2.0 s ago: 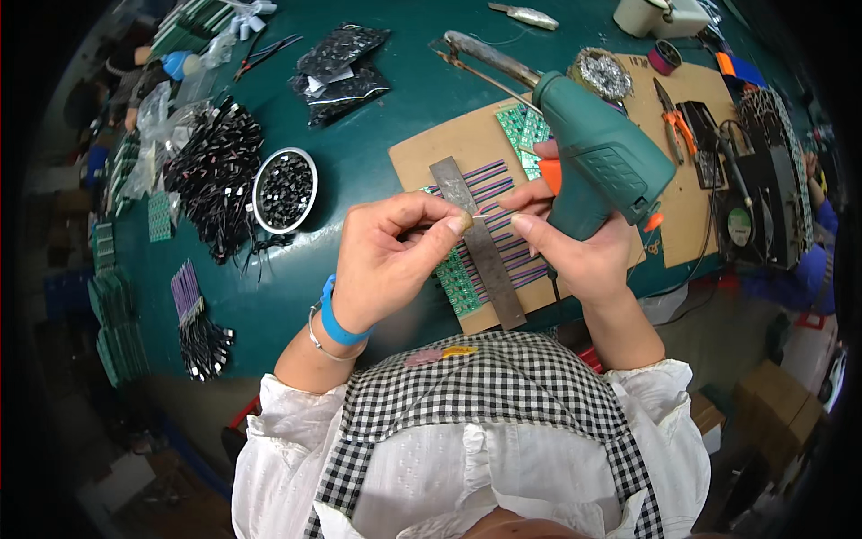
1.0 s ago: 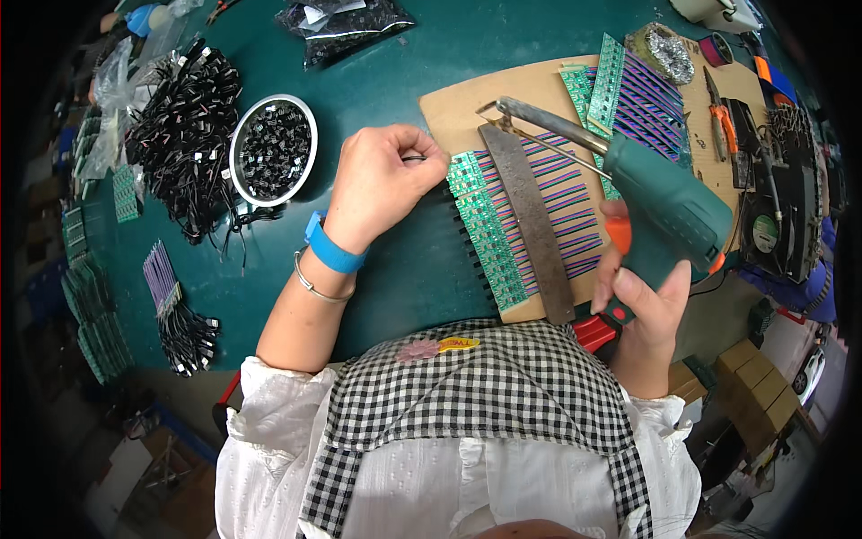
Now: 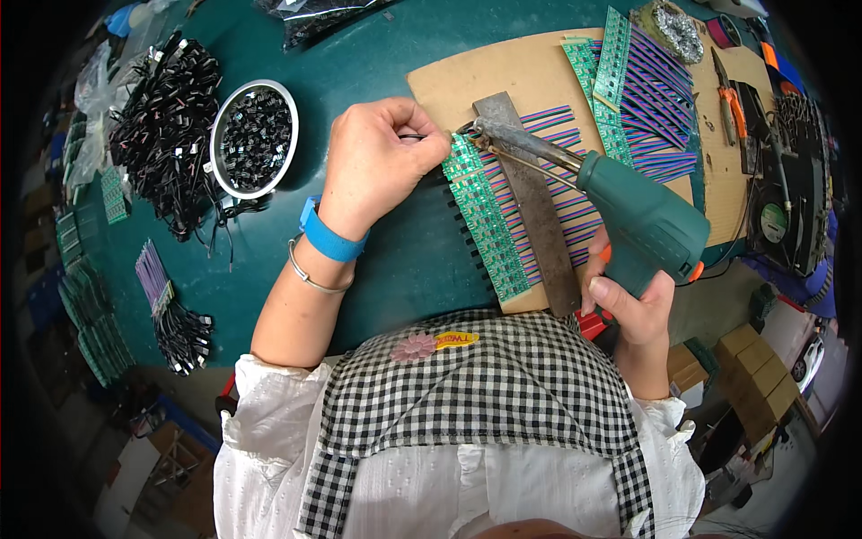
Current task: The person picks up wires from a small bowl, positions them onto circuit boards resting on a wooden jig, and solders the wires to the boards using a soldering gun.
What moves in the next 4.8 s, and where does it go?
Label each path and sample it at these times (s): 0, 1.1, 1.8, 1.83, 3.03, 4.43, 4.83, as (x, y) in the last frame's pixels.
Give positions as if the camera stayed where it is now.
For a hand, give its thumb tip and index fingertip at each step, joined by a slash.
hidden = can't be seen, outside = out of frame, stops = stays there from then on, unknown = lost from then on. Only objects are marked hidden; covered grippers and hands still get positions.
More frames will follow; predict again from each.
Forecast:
green soldering gun: (630, 208) (654, 221) (637, 225) (636, 225) (643, 227) (756, 145) (747, 181)
black USB cable: (411, 136) (419, 148) (413, 144) (413, 145) (416, 144) (345, 175) (345, 175)
black USB cable: hidden hidden hidden hidden hidden (183, 179) (208, 222)
left hand: (438, 141)/(431, 141) (444, 148)/(429, 144) (442, 148)/(431, 143) (442, 148)/(431, 143) (442, 144)/(431, 140) (178, 191)/(171, 193) (234, 242)/(214, 180)
right hand: (596, 284)/(608, 215) (619, 290)/(624, 221) (600, 297)/(610, 236) (599, 297)/(609, 236) (598, 293)/(610, 242) (709, 201)/(714, 142) (664, 240)/(679, 158)

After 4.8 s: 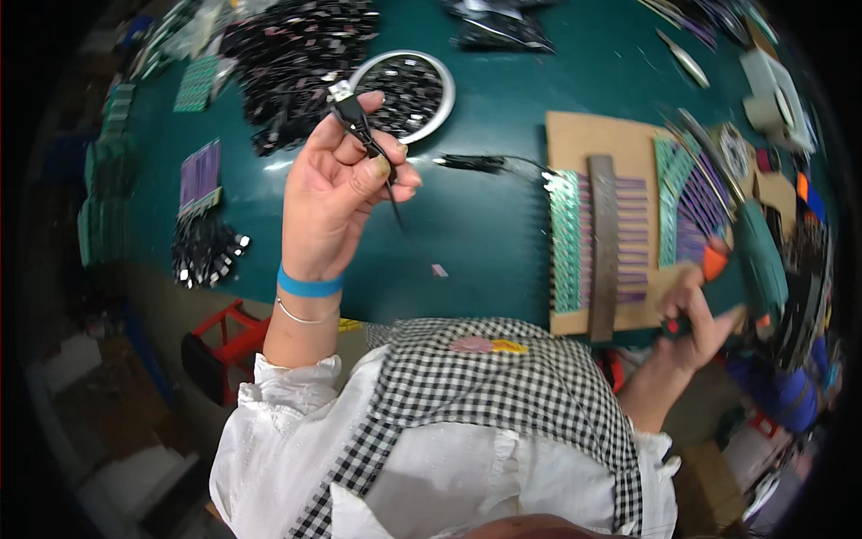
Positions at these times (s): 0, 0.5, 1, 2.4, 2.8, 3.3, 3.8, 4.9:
green soldering gun: (754, 256) (682, 223) (666, 223) (700, 224) (703, 284) (671, 280) (665, 275) (678, 285)
black USB cable: (361, 131) (490, 196) (532, 266) (534, 222) (538, 167) (536, 165) (536, 163) (541, 172)
left hand: (384, 158)/(380, 102) (518, 210)/(494, 176) (549, 277)/(553, 266) (561, 231)/(558, 221) (550, 177)/(545, 171) (548, 176)/(541, 167) (547, 175)/(542, 168) (552, 181)/(548, 175)
right hand: (692, 286)/(711, 237) (591, 277)/(635, 212) (578, 281)/(620, 216) (627, 260)/(655, 214) (668, 328)/(680, 280) (633, 326)/(651, 281) (626, 325)/(646, 277) (646, 330)/(655, 287)

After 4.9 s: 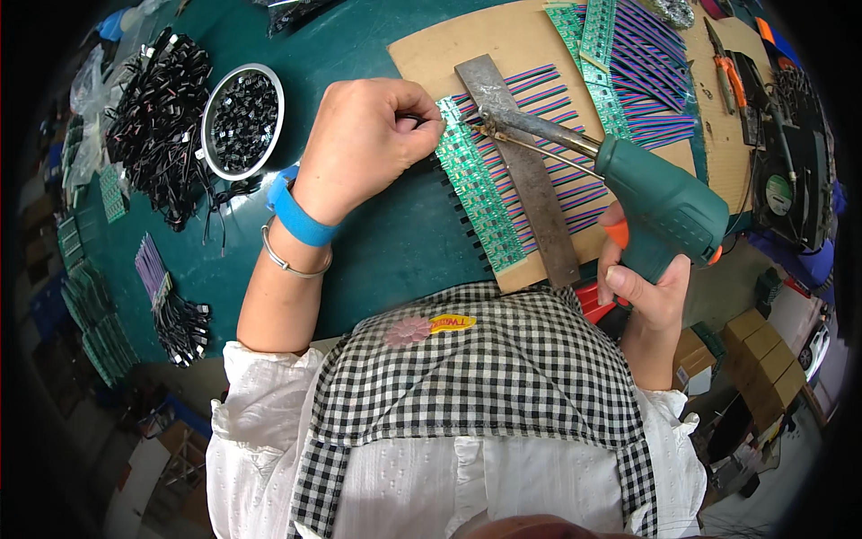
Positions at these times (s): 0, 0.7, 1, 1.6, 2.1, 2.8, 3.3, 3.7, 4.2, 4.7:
green soldering gun: (649, 191) (656, 184) (659, 183) (705, 187) (699, 174) (614, 98) (612, 95) (613, 95) (597, 111) (612, 103)
black USB cable: (409, 119) (414, 121) (415, 122) (364, 188) (342, 209) stops
black USB cable: hidden hidden hidden hidden (223, 222) (408, 212) (441, 218) (443, 217) (439, 227) (506, 217)
left hand: (434, 121)/(429, 115) (434, 125)/(429, 117) (432, 123)/(432, 121) (354, 189)/(352, 176) (230, 227)/(232, 212) (444, 210)/(459, 204) (491, 213)/(493, 213) (491, 204)/(490, 200) (486, 203)/(483, 200) (494, 219)/(500, 220)
right hand: (618, 266)/(622, 199) (615, 261)/(620, 195) (618, 264)/(626, 185) (655, 261)/(655, 184) (648, 260)/(648, 175) (536, 212)/(554, 122) (519, 203)/(548, 116) (519, 199)/(555, 110) (522, 205)/(540, 134) (528, 207)/(548, 125)

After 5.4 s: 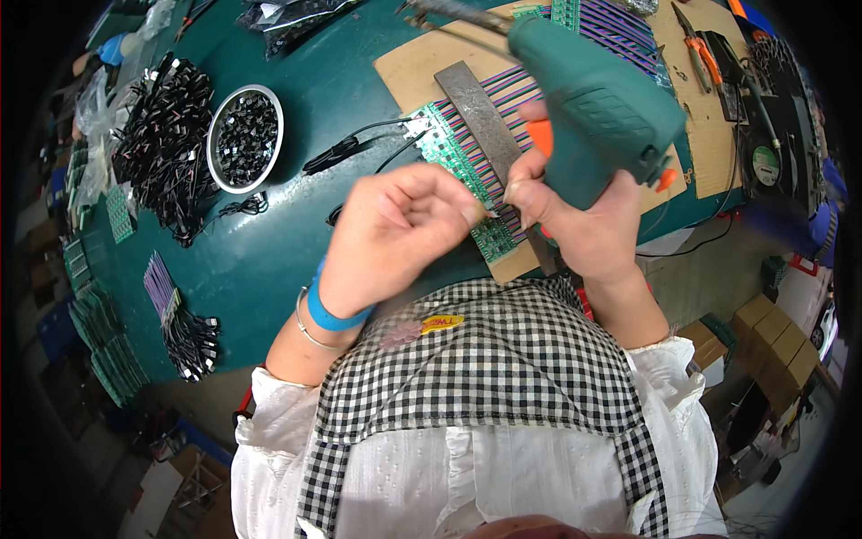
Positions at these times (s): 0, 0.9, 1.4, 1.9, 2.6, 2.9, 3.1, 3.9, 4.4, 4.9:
green soldering gun: (582, 84) (621, 169) (609, 165) (597, 165) (628, 163) (627, 171) (616, 174) (641, 155) (671, 157) (654, 132)
black USB cable: (485, 216) (423, 134) (422, 136) (420, 133) (380, 139) (387, 147) (392, 147) (398, 140) (407, 156) (381, 186)
left hand: (463, 208)/(469, 205) (418, 141)/(410, 144) (413, 135)/(404, 141) (415, 135)/(401, 133) (415, 136)/(401, 138) (419, 141)/(407, 142) (420, 139)/(408, 138) (420, 133)/(410, 133) (373, 173)/(361, 163) (271, 218)/(255, 214)
right hand: (515, 187)/(529, 113) (598, 252)/(601, 184) (589, 244)/(591, 189) (580, 246)/(581, 199) (608, 246)/(607, 174) (604, 254)/(605, 183) (595, 255)/(597, 190) (617, 235)/(609, 172) (637, 230)/(634, 166) (625, 216)/(621, 144)

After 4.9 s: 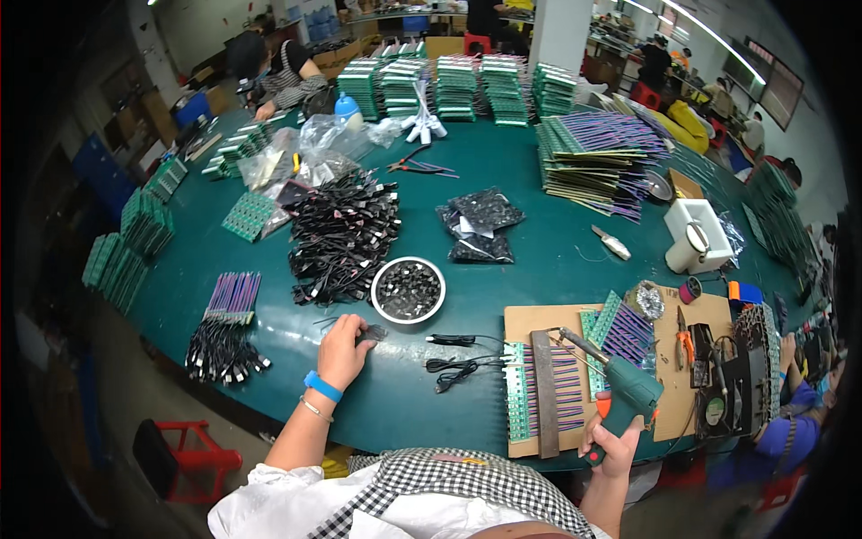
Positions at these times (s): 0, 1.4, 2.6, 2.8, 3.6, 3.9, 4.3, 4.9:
green soldering gun: (628, 385) (597, 368) (617, 369) (636, 378) (610, 418) (604, 419) (600, 420) (615, 414)
black USB cable: (372, 333) (519, 384) (518, 384) (491, 368) stops
left hand: (375, 344)/(368, 332) (498, 346)/(503, 340) (539, 389)/(540, 385) (509, 372)/(504, 374) stops
right hand: (600, 425)/(609, 393) (540, 407)/(571, 370) (556, 395)/(590, 366) (582, 410)/(603, 381) (585, 450)/(591, 424) (580, 451)/(589, 424) (574, 454)/(586, 424) (589, 444)/(595, 420)

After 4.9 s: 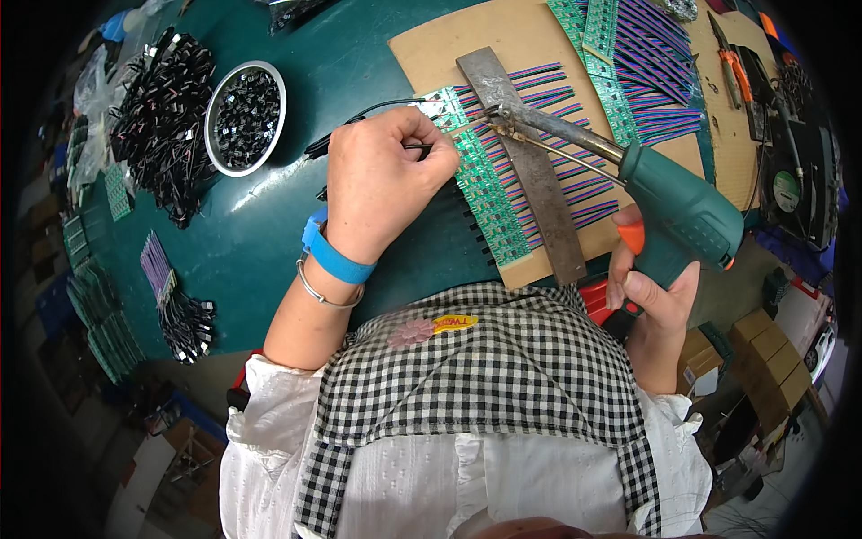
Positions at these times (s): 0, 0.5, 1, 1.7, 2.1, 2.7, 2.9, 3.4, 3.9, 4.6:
green soldering gun: (671, 199) (673, 206) (656, 214) (670, 204) (688, 196) (710, 179) (700, 175) (678, 138) (621, 135) (703, 101)
black USB cable: (419, 147) (415, 152) (426, 155) (427, 157) (430, 151) (367, 206) (367, 206) (367, 206) (367, 206) hidden
black USB cable: hidden hidden hidden hidden hidden hidden hidden (304, 161) (509, 213) (400, 201)
left hand: (440, 147)/(433, 149) (447, 145)/(434, 143) (452, 150)/(439, 154) (450, 150)/(438, 155) (450, 146)/(439, 148) (215, 163)/(208, 160) (210, 174)/(200, 175) (286, 169)/(300, 160) (530, 228)/(523, 211) (466, 196)/(466, 194)
right hand: (635, 269)/(635, 200) (640, 277)/(637, 211) (622, 288)/(634, 214) (630, 275)/(633, 215) (648, 269)/(645, 196) (671, 258)/(667, 180) (657, 256)/(657, 181) (611, 231)/(629, 146) (535, 206)/(582, 135) (595, 194)/(619, 105)

